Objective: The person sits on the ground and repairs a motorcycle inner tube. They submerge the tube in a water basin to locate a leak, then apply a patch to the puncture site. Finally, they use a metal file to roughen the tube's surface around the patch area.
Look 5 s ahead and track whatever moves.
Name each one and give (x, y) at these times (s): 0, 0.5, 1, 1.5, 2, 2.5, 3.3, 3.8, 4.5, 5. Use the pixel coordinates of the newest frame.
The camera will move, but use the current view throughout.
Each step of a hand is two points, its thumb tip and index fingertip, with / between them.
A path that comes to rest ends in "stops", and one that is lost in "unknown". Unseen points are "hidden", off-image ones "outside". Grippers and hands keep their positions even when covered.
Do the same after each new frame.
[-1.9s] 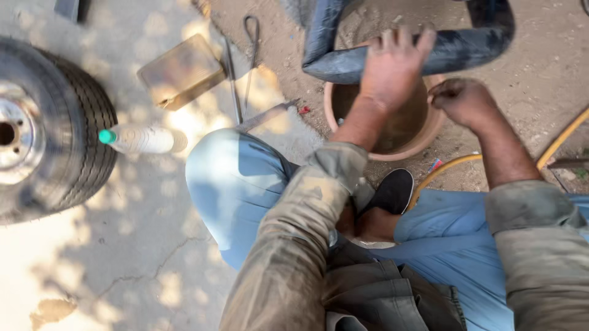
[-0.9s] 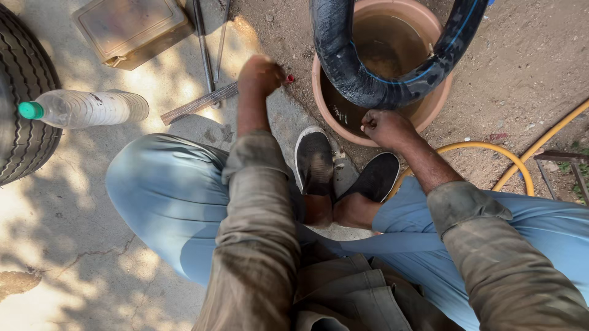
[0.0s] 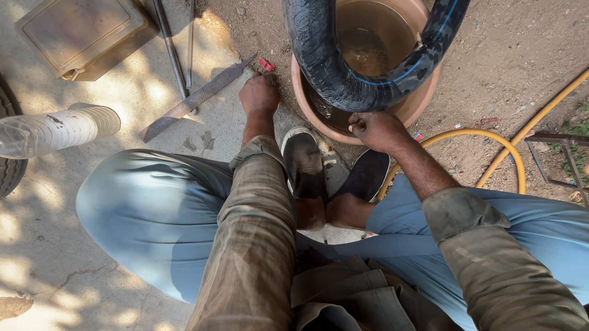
black rubber inner tube: (364, 95) (364, 95) (364, 95) (351, 82) (383, 88) (358, 77) (420, 84) (422, 26) (428, 36) (425, 43)
left hand: (269, 87)/(274, 76) (263, 48)/(252, 59) (363, 103)/(365, 107) (356, 90)/(353, 65) (382, 102)/(364, 79) (337, 58)/(338, 60) (365, 143)/(406, 112) (368, 69)/outside (380, 70)/(401, 1) (379, 62)/(399, 17)
right hand: (351, 129)/(353, 121) (360, 129)/(361, 121) (376, 108)/(372, 110) (425, 106)/(423, 104) (434, 95)/(432, 87) (440, 93)/(430, 86) (490, 44)/(484, 38) (509, 56)/(506, 50) (444, 69)/(459, 65) (440, 77)/(456, 73)

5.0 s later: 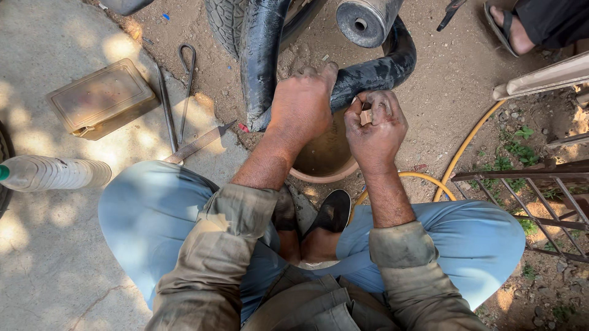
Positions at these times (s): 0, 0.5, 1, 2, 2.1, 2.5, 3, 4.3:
black rubber inner tube: (342, 86) (342, 87) (339, 85) (340, 86) (340, 87) (339, 88) (302, 117) (287, 133)
small thin matchstick: hidden hidden (374, 96) (356, 99) (355, 99) (358, 96) (317, 91) hidden
left hand: (321, 102)/(327, 75) (316, 102)/(325, 74) (318, 107)/(326, 68) (321, 107)/(328, 69) (319, 106)/(327, 70) (322, 110)/(330, 72) (290, 118)/(294, 103) (308, 138)/(305, 124)
right hand: (357, 107)/(363, 102) (379, 103)/(382, 103) (376, 100)/(377, 88) (358, 105)/(363, 103) (358, 104)/(363, 103) (352, 105)/(358, 103) (376, 122)/(390, 112) (328, 111)/(330, 107)

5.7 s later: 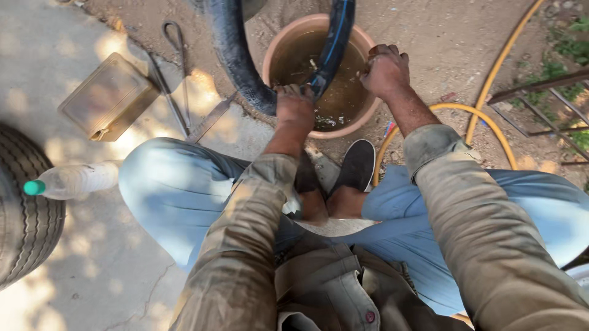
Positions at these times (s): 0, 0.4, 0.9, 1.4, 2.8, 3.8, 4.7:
black rubber inner tube: (276, 101) (251, 84) (284, 108) (232, 95) (310, 74) (270, 50) (279, 45)
terracotta-colored water basin: (322, 75) (322, 75) (322, 75) (304, 80) (469, 62) (467, 18) (467, 18)
small thin matchstick: (313, 64) (311, 57) (320, 72) (299, 59) hidden hidden hidden
left hand: (306, 103)/(305, 84) (310, 77)/(298, 70) (260, 47)/(219, 33) (251, 89)/(229, 74) (279, 59)/(263, 38) (307, 73)/(291, 62) (300, 78)/(276, 56)
right hand: (360, 77)/(368, 67) (398, 89)/(402, 72) (386, 96)/(391, 103) (320, 119)/(315, 121) (451, 100)/(451, 100) (422, 44)/(420, 44) (338, 112)/(332, 102)

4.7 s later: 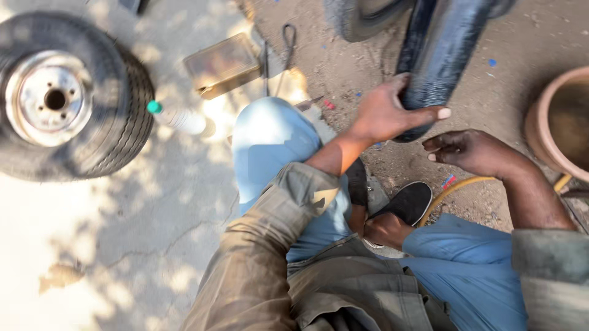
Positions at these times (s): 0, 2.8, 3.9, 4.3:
black rubber inner tube: (433, 83) (373, 118) (358, 100) (348, 88)
translucent yellowish plastic toolbox: hidden (237, 81) (237, 98) (236, 89)
left hand: (440, 116)/(419, 90) (213, 76)/(208, 75) (261, 113)/(258, 106) (228, 118)/(210, 122)
right hand: (433, 160)/(428, 149) (356, 130)/(351, 110) (347, 117)/(341, 96) (334, 107)/(334, 90)

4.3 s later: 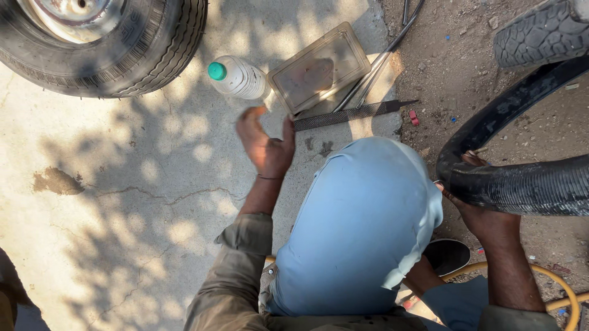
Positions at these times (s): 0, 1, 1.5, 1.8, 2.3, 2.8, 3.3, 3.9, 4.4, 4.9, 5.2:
black rubber inner tube: (479, 182) (479, 157) (479, 146) (475, 153) (469, 156) (479, 157) (481, 154) (482, 161) (526, 210) outside outside
translucent yellowish plastic toolbox: (319, 71) (319, 71) (315, 100) (311, 95) (310, 88) stops
clear plastic bottle with green cap: (239, 78) (223, 21) (266, 45) stops
small thin matchstick: hidden (433, 162) (416, 150) (414, 156) (409, 159) (418, 159) (420, 153) (412, 159) (440, 203) (522, 232) (514, 220)
left hand: (290, 115)/(262, 108) (237, 15)/(204, 16) (262, 99)/(268, 104) (278, 89)/(268, 80) (303, 110)/(296, 88) (316, 134)/(323, 120) (329, 123)/(327, 116) (344, 86)/(344, 87) (366, 79)/(367, 67) (565, 128)/(537, 132) outside/(584, 177)
right hand: (440, 189)/(456, 167) (435, 173)/(452, 153) (448, 157)/(453, 146) (452, 157)/(457, 147) (455, 162)/(461, 150) (447, 166)/(454, 154) (446, 167)/(453, 154) (451, 170)/(459, 153) (449, 217)/(480, 186) (524, 248)/(551, 221) (547, 279)/(569, 260)

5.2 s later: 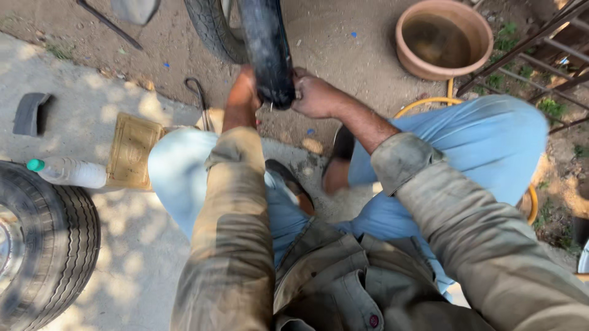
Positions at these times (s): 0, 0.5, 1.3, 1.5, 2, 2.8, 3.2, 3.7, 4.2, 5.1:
black rubber inner tube: (270, 60) (269, 51) (285, 53) (283, 59) (259, 77) (272, 61) (288, 51) (287, 53) (288, 60) (319, 102)
small thin matchstick: (271, 107) (277, 118) (286, 135) (287, 138) hidden hidden hidden hidden hidden hidden
small metal valve tool: hidden hidden hidden hidden (290, 89) hidden hidden hidden hidden (296, 79)
left hand: (264, 62)/(276, 65) (279, 94)/(285, 94) (286, 112)/(287, 105) (283, 110)/(287, 103) (274, 106)/(281, 107) (281, 112)/(282, 107) (286, 116)/(287, 112) (287, 111)/(288, 107) (284, 106)/(287, 106) (293, 80)/(293, 79)
right hand: (290, 106)/(279, 93) (291, 88)/(288, 86) (292, 88)/(297, 79) (299, 78)/(296, 72) (290, 79)/(290, 78) (290, 86)/(290, 82) (288, 98)/(292, 93) (287, 108)/(291, 103) (332, 30)/(330, 28) (301, 74)/(300, 69)

